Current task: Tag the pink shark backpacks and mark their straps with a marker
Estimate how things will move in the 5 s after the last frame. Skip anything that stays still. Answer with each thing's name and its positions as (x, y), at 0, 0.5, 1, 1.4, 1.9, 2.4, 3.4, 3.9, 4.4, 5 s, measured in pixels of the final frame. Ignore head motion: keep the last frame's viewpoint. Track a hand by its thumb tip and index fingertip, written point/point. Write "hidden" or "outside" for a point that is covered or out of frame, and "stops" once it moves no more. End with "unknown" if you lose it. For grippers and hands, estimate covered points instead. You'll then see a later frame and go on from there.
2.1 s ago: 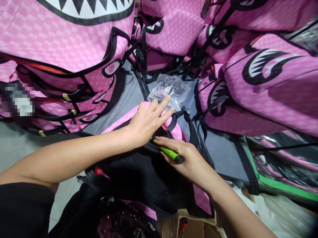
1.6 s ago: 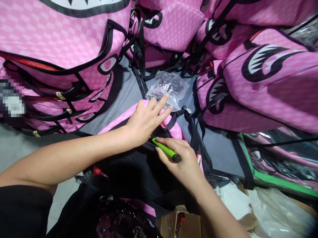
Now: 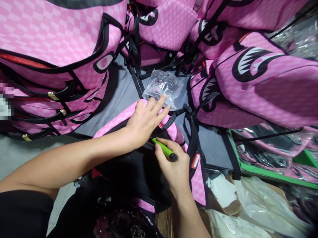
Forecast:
green marker with black end: (164, 149) (164, 147) (164, 148) (160, 147) (158, 157) (159, 156) (164, 159) (154, 153) (149, 150) (147, 150)
pink shark backpack: (147, 164) (148, 163) (149, 166) (146, 160) (151, 171) (151, 172) (158, 179) (155, 172) (154, 168) (148, 165)
left hand: (153, 122)/(170, 107) (153, 121)/(169, 107) (153, 122)/(169, 106) (149, 127)/(167, 107) (135, 143)/(168, 107) (134, 141)/(168, 111) (131, 127)/(157, 98) (128, 124)/(156, 97) (132, 123)/(154, 99) (128, 120)/(150, 99)
right hand: (157, 144)/(155, 139) (157, 144)/(155, 139) (156, 144)/(154, 139) (158, 145)/(154, 140) (154, 154)/(149, 150) (154, 153)/(149, 148) (160, 155)/(155, 148) (147, 150)/(143, 141) (141, 147)/(138, 138) (143, 148)/(141, 138)

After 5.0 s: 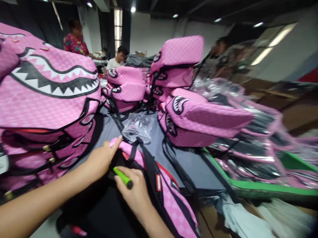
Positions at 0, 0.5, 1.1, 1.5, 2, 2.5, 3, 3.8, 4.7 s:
green marker with black end: (123, 177) (128, 173) (127, 172) (125, 171) (126, 170) (125, 173) (125, 171) (113, 180) (150, 137)
pink shark backpack: (127, 195) (134, 196) (136, 194) (135, 193) (136, 193) (136, 192) (135, 189) (131, 200) (122, 170)
left hand: (107, 154)/(122, 136) (108, 155)/(123, 135) (110, 154)/(122, 134) (110, 154)/(122, 134) (111, 154)/(121, 132) (110, 153)/(121, 133) (110, 153)/(121, 133) (98, 162)/(108, 140) (95, 162)/(105, 141)
right hand: (119, 176)/(116, 167) (123, 174)/(120, 166) (122, 173)/(118, 166) (122, 173)/(118, 165) (123, 171)/(119, 164) (122, 170)/(118, 164) (121, 169)/(118, 163) (106, 181)/(102, 173) (140, 132)/(139, 126)

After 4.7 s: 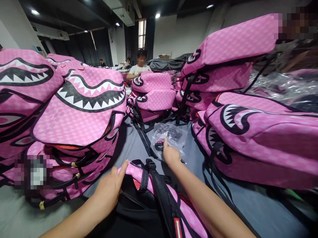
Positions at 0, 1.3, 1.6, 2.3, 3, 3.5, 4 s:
green marker with black end: (181, 160) (184, 165) (176, 153) (176, 153) (138, 202) (122, 206) (113, 196)
pink shark backpack: (147, 208) (146, 204) (145, 207) (140, 230) outside (126, 237) (121, 232)
small black tag: hidden hidden hidden (167, 160) (127, 191) hidden hidden
left hand: (114, 189)/(126, 163) (114, 187)/(127, 161) (115, 187)/(126, 161) (113, 187)/(125, 162) (109, 209)/(106, 177) (108, 204)/(105, 180) (108, 206)/(103, 181)
right hand: (168, 151)/(165, 142) (166, 156)/(166, 151) (173, 155)/(174, 156) (169, 156)/(170, 159) (135, 202)/(128, 200) (125, 209)/(123, 206) (114, 202)/(112, 196)

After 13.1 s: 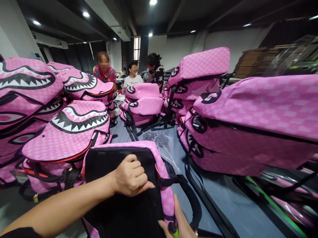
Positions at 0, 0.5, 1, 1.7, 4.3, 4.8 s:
green marker with black end: hidden (167, 221) (155, 204) (154, 206) hidden hidden
pink shark backpack: (127, 192) (110, 220) (110, 193) (110, 208) (110, 193) (114, 192)
left hand: (153, 184)/(139, 180) (125, 184)/(116, 194) (137, 207)/(125, 194) (128, 182)/(140, 157) (132, 138)/(132, 138) (137, 166)/(135, 163)

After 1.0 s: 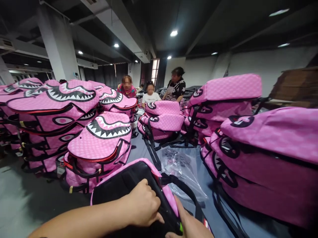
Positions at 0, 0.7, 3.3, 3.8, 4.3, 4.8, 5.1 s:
green marker with black end: (181, 227) (181, 230) hidden hidden (182, 226) (174, 227) (157, 210)
pink shark backpack: (134, 202) (135, 217) (138, 200) (139, 202) (137, 206) (142, 210) (145, 218)
left hand: (164, 223)/(151, 206) (154, 195)/(166, 172) (160, 151)/(160, 152) (162, 181)/(160, 177) (160, 199)/(170, 174) (156, 195)/(176, 172) (156, 191)/(175, 172)

